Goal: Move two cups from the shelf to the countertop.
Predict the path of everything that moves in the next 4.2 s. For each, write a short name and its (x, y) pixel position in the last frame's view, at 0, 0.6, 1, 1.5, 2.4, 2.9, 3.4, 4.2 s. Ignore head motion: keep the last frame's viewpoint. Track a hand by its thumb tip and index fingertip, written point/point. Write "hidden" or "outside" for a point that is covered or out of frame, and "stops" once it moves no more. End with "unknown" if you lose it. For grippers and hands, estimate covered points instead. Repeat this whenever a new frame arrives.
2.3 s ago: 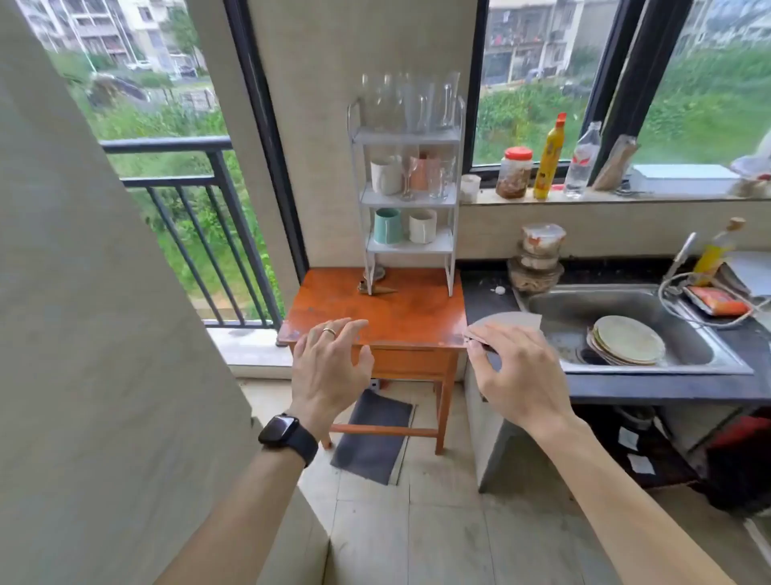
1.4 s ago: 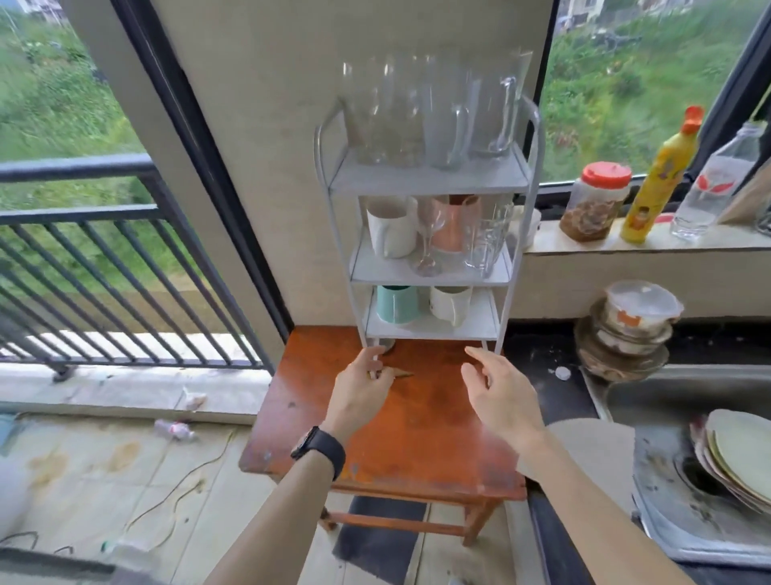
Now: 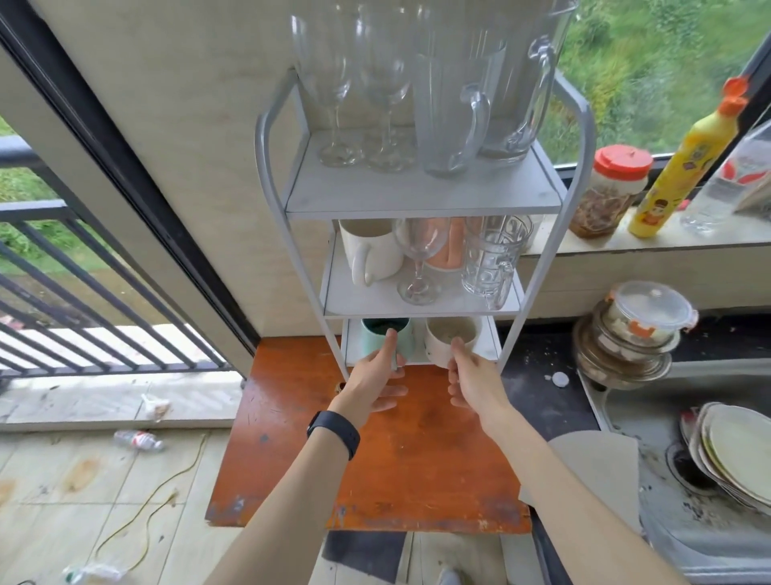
teal mug: (384, 334) (410, 400) (560, 506) outside hidden hidden hidden hidden
white mug with printed pattern: (452, 339) (475, 400) (664, 579) hidden hidden hidden hidden hidden
left hand: (389, 325)/(405, 359) (407, 415)/(413, 441) (553, 519)/(549, 550) outside unknown
right hand: (457, 337)/(447, 368) (488, 423)/(488, 461) outside unknown

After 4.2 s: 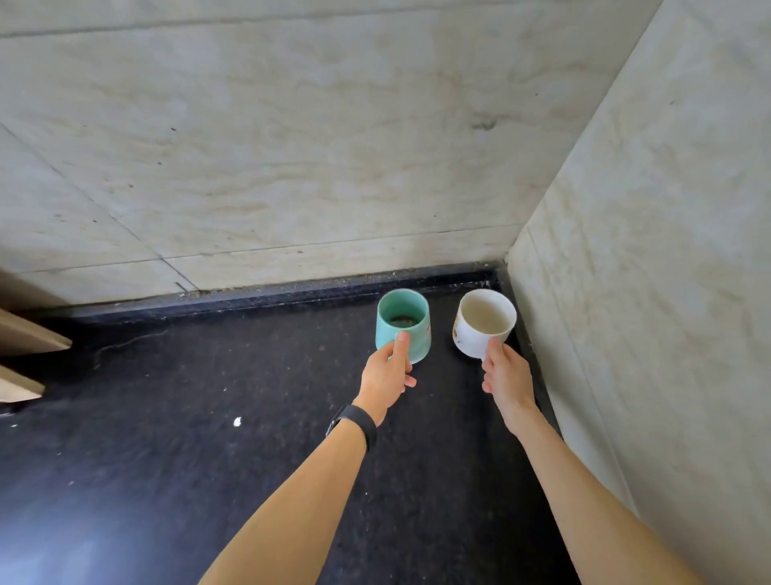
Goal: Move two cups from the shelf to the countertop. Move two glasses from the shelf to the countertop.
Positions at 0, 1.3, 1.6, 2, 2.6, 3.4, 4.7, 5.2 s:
teal mug: (404, 323) (428, 299) stops
white mug with printed pattern: (483, 322) (482, 294) stops
left hand: (403, 334)/(413, 359) (432, 314)/(442, 330) (431, 320)/(415, 331) (288, 378)/(279, 357) unknown
right hand: (490, 339)/(498, 367) (492, 314)/(491, 335) (486, 326)/(492, 329) (366, 376)/(367, 359) unknown

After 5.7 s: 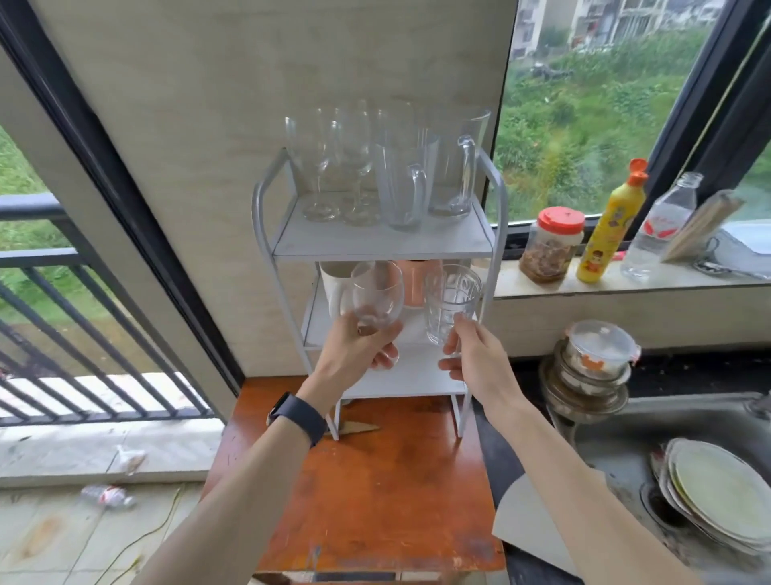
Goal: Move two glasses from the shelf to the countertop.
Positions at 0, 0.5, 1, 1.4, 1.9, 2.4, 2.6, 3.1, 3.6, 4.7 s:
small wine glass: (377, 304) (441, 423) outside hidden hidden hidden hidden hidden hidden hidden
grid-patterned glass mug: (452, 304) (524, 463) outside hidden hidden hidden hidden hidden hidden hidden
left hand: (400, 322)/(389, 319) (457, 441)/(445, 433) outside unknown
right hand: (460, 314)/(449, 345) (545, 501)/(537, 546) outside unknown

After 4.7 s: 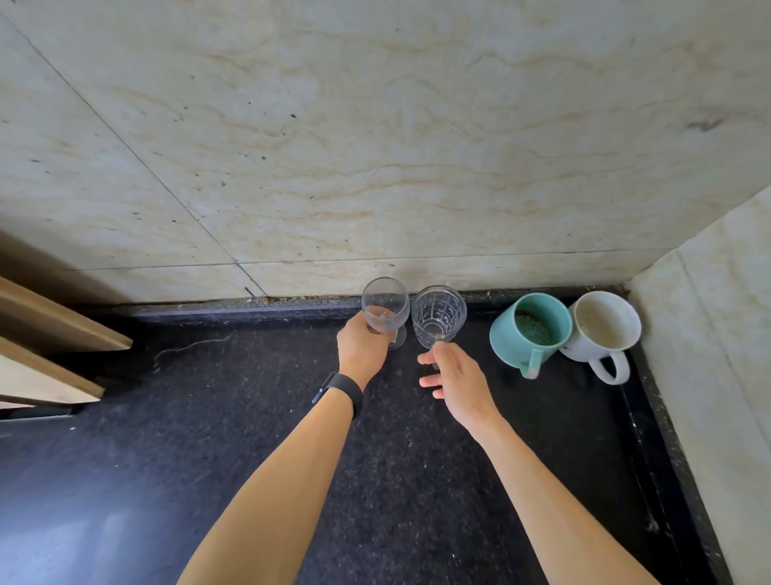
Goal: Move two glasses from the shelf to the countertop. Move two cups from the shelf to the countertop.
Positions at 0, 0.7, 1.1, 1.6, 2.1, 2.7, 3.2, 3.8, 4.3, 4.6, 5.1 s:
left hand: (391, 326)/(391, 320) (317, 452)/(316, 428) outside unknown
right hand: (437, 344)/(422, 354) (441, 452)/(420, 445) outside unknown

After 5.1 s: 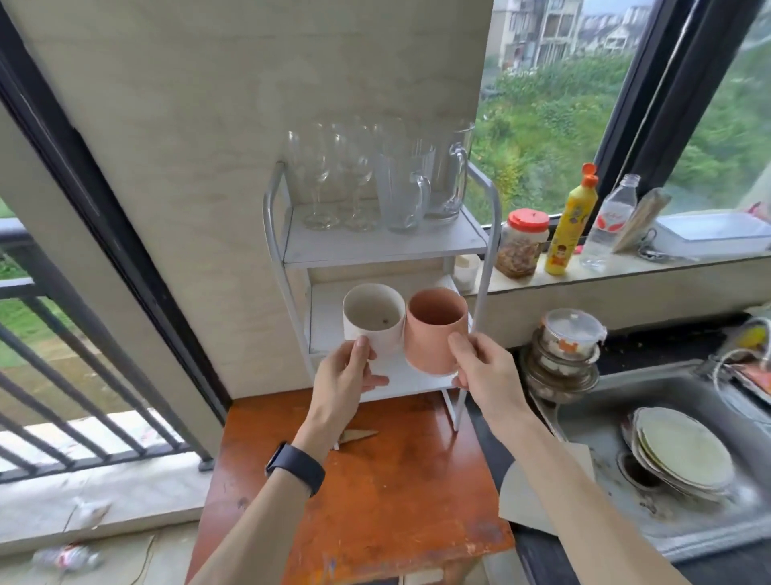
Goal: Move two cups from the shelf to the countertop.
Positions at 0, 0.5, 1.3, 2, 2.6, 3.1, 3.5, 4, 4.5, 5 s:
plain white mug: (373, 317) (619, 435) hidden hidden hidden hidden hidden hidden hidden hidden
salmon pink mug: (435, 329) (703, 496) hidden hidden hidden hidden hidden hidden hidden hidden
left hand: (363, 338)/(374, 358) (588, 446)/(594, 480) unknown
right hand: (453, 336)/(451, 356) (741, 526)/(729, 565) unknown

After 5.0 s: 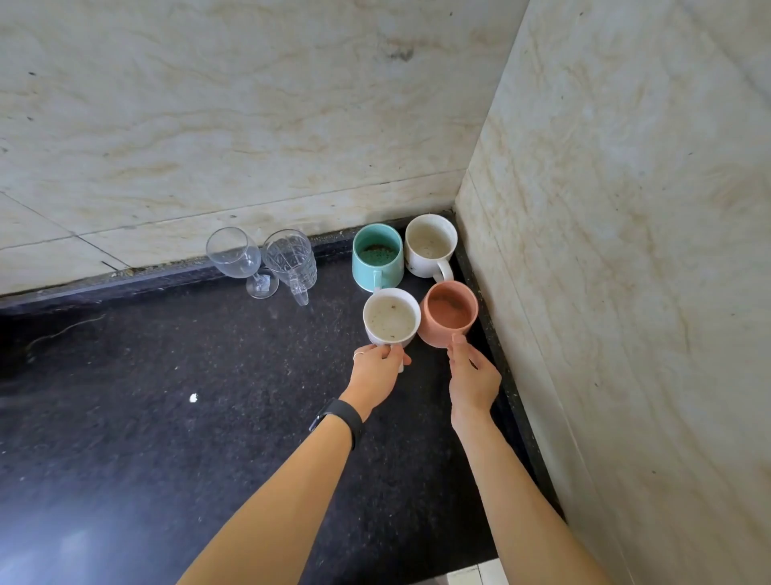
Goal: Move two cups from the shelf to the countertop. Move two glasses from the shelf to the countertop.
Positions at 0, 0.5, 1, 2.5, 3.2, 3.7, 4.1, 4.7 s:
plain white mug: (392, 317) (379, 342) hidden hidden hidden hidden hidden hidden
left hand: (396, 344)/(411, 363) (305, 386)/(296, 361) unknown
right hand: (455, 333)/(454, 339) (399, 353)/(395, 345) unknown

